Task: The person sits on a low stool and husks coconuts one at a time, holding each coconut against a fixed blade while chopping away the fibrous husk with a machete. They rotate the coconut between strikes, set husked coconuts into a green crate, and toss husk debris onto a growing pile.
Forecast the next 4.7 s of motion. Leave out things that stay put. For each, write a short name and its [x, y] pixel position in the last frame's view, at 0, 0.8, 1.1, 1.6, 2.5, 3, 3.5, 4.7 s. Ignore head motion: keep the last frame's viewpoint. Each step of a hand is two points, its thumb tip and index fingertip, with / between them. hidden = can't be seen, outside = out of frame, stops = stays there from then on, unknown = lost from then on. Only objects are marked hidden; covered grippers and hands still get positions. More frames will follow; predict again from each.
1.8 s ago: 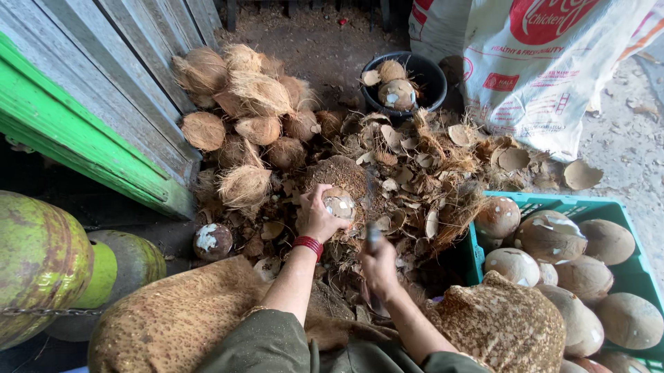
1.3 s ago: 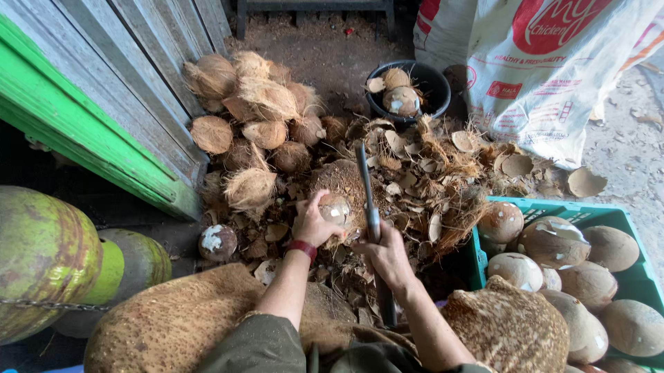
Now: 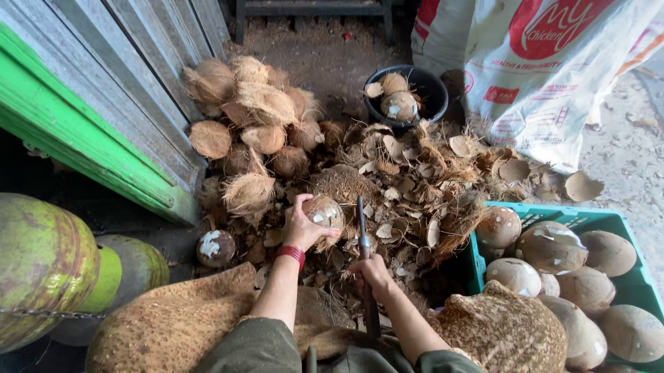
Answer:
brown coconut with white patches: [324, 216] [335, 215] [333, 211] [342, 212] [331, 217] [323, 216] [339, 217] [322, 216]
hatchet-like machete with dark handle: [364, 243] [378, 234] [358, 241] [364, 235] [364, 247] [366, 246] [380, 224] [368, 216]
left hand: [337, 235]/[309, 198] [343, 235]/[322, 196] [346, 233]/[321, 196] [350, 237]/[336, 192] [341, 241]/[320, 200] [337, 238]/[310, 197] [339, 246]/[336, 202] [333, 240]/[308, 198]
right hand: [352, 265]/[356, 264] [364, 263]/[370, 260] [361, 272]/[360, 265] [362, 252]/[366, 252] [356, 273]/[362, 271] [353, 271]/[358, 268] [362, 246]/[369, 252] [352, 255]/[360, 255]

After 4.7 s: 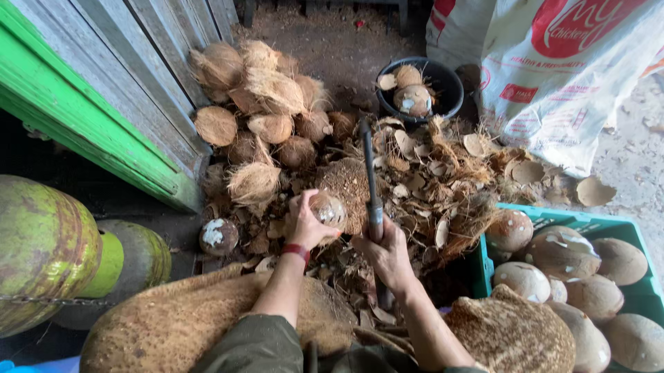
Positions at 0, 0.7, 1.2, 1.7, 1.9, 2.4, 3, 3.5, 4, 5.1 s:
brown coconut with white patches: [327, 210] [336, 212] [330, 211] [339, 212] [333, 216] [332, 213] [329, 214] [331, 211] [344, 206] [335, 218]
hatchet-like machete with dark handle: [375, 213] [382, 220] [372, 238] [367, 237] [362, 234] [362, 245] [365, 246] [366, 243] [354, 225] [369, 242]
left hand: [338, 235]/[314, 192] [337, 239]/[329, 195] [341, 231]/[320, 191] [343, 238]/[339, 195] [340, 244]/[331, 199] [339, 240]/[327, 194] [343, 240]/[318, 195] [348, 225]/[307, 205] [345, 238]/[334, 188] [354, 234]/[328, 192]
right hand: [357, 252]/[364, 252] [363, 249]/[371, 251] [360, 263]/[366, 260] [353, 266]/[359, 263] [353, 265]/[358, 260] [351, 272]/[356, 270] [354, 273]/[359, 268] [357, 271]/[365, 266] [355, 255]/[362, 252] [357, 268]/[360, 265]

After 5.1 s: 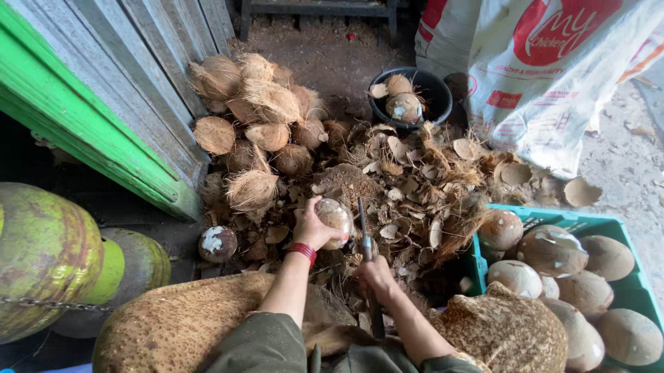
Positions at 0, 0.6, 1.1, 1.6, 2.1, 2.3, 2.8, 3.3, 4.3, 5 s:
brown coconut with white patches: [332, 221] [329, 215] [340, 218] [319, 213] [325, 216] [325, 215] [336, 213] [336, 215] [322, 208] [326, 220]
hatchet-like machete with dark handle: [366, 243] [387, 236] [383, 216] [372, 237] [371, 240] [371, 227] [363, 240] [372, 216] [380, 239] [373, 243]
left hand: [351, 236]/[324, 195] [341, 238]/[322, 194] [345, 244]/[337, 198] [333, 232]/[305, 198] [330, 242]/[316, 199] [341, 232]/[311, 198] [348, 239]/[327, 198] [343, 242]/[324, 198] [329, 222]/[318, 184] [334, 239]/[324, 199]
right hand: [355, 269]/[357, 266] [368, 261]/[372, 265] [363, 242]/[371, 244] [360, 263]/[366, 264] [357, 263]/[361, 260] [359, 258]/[366, 256] [350, 267]/[357, 266] [356, 250]/[366, 252] [379, 266]/[380, 262] [362, 272]/[366, 268]

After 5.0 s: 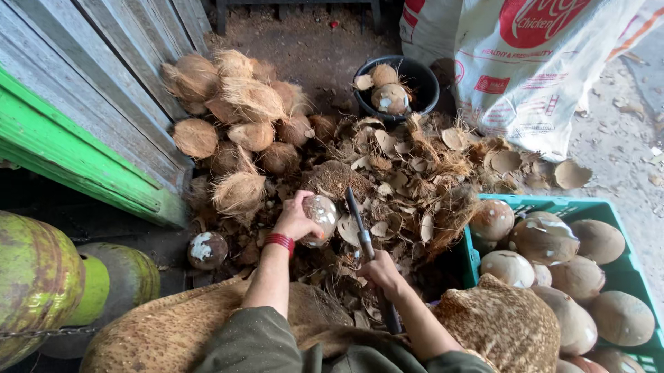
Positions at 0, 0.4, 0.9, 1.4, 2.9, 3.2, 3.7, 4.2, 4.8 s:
brown coconut with white patches: [317, 218] [320, 214] [315, 214] [322, 215] [317, 214] [311, 219] [321, 218] [328, 214] [330, 212]
hatchet-like machete with dark handle: [365, 239] [369, 226] [374, 221] [351, 241] [357, 240] [366, 236] [410, 215] [358, 241] [361, 239]
right hand: [355, 269]/[359, 265] [361, 241]/[364, 245] [353, 246]/[360, 252] [344, 268]/[353, 263] [352, 272]/[357, 266] [356, 270]/[361, 266] [391, 243]/[398, 241] [358, 268]/[360, 256] [361, 268]/[361, 266]

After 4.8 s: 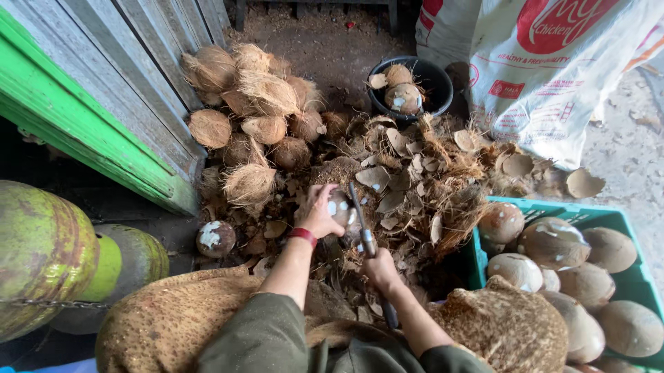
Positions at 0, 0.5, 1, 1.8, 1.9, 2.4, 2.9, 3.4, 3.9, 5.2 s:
brown coconut with white patches: [338, 209] [330, 208] [310, 210] [274, 182] [262, 174] outside outside outside outside outside
hatchet-like machete with dark handle: [367, 238] [370, 219] [375, 234] [380, 228] [379, 226] [391, 219] [395, 218] [373, 233] [381, 235] [379, 236]
left hand: [339, 234]/[334, 187] [335, 233]/[322, 187] [304, 203]/[299, 200] [242, 184]/[277, 178] [230, 173]/[272, 166] outside [67, 372]/outside [84, 232]/[32, 231] [262, 228]/[271, 180] [72, 320]/outside
right hand: [366, 266]/[366, 265] [361, 251]/[366, 243] [365, 261]/[371, 259] [370, 249]/[374, 252] [369, 249]/[375, 252] [379, 239]/[383, 243] [388, 243]/[390, 244] [366, 259]/[370, 255] [364, 249]/[368, 247] [366, 254]/[369, 253]

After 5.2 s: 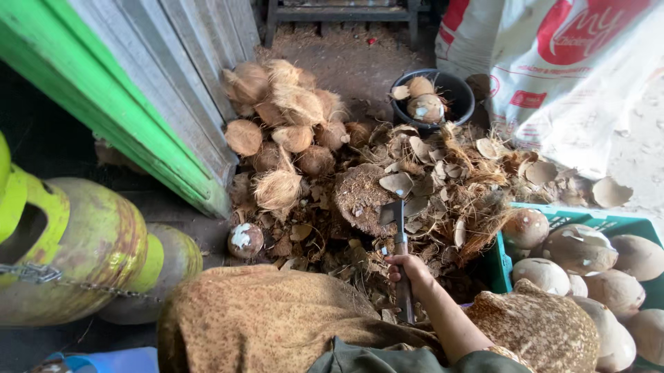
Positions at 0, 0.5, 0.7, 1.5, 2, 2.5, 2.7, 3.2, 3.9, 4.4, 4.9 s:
brown coconut with white patches: [50, 368] [40, 269] [218, 156] [356, 212] [360, 217] [343, 209] [349, 209] [365, 212] [354, 205] [380, 203] [361, 214]
hatchet-like machete with dark handle: [400, 241] [367, 233] [409, 217] [388, 238] [407, 211] [397, 241] [391, 240] [411, 217] [386, 243] [401, 235] [382, 240]
left hand: [117, 310]/[46, 314] outside [188, 172]/[194, 138] [355, 237]/[350, 192] [347, 240]/[354, 194] [356, 226]/[325, 191] [358, 232]/[335, 190] [365, 239]/[353, 217] [365, 230]/[340, 190] [377, 235]/[374, 189] [365, 230]/[350, 194]
right hand: [388, 258]/[391, 258] [368, 260]/[373, 256] [390, 241]/[394, 237] [380, 265]/[386, 259] [387, 239]/[395, 238] [385, 266]/[390, 266] [382, 267]/[389, 263] [389, 237]/[394, 238] [378, 266]/[385, 266] [388, 260]/[393, 258] [376, 271]/[383, 265]

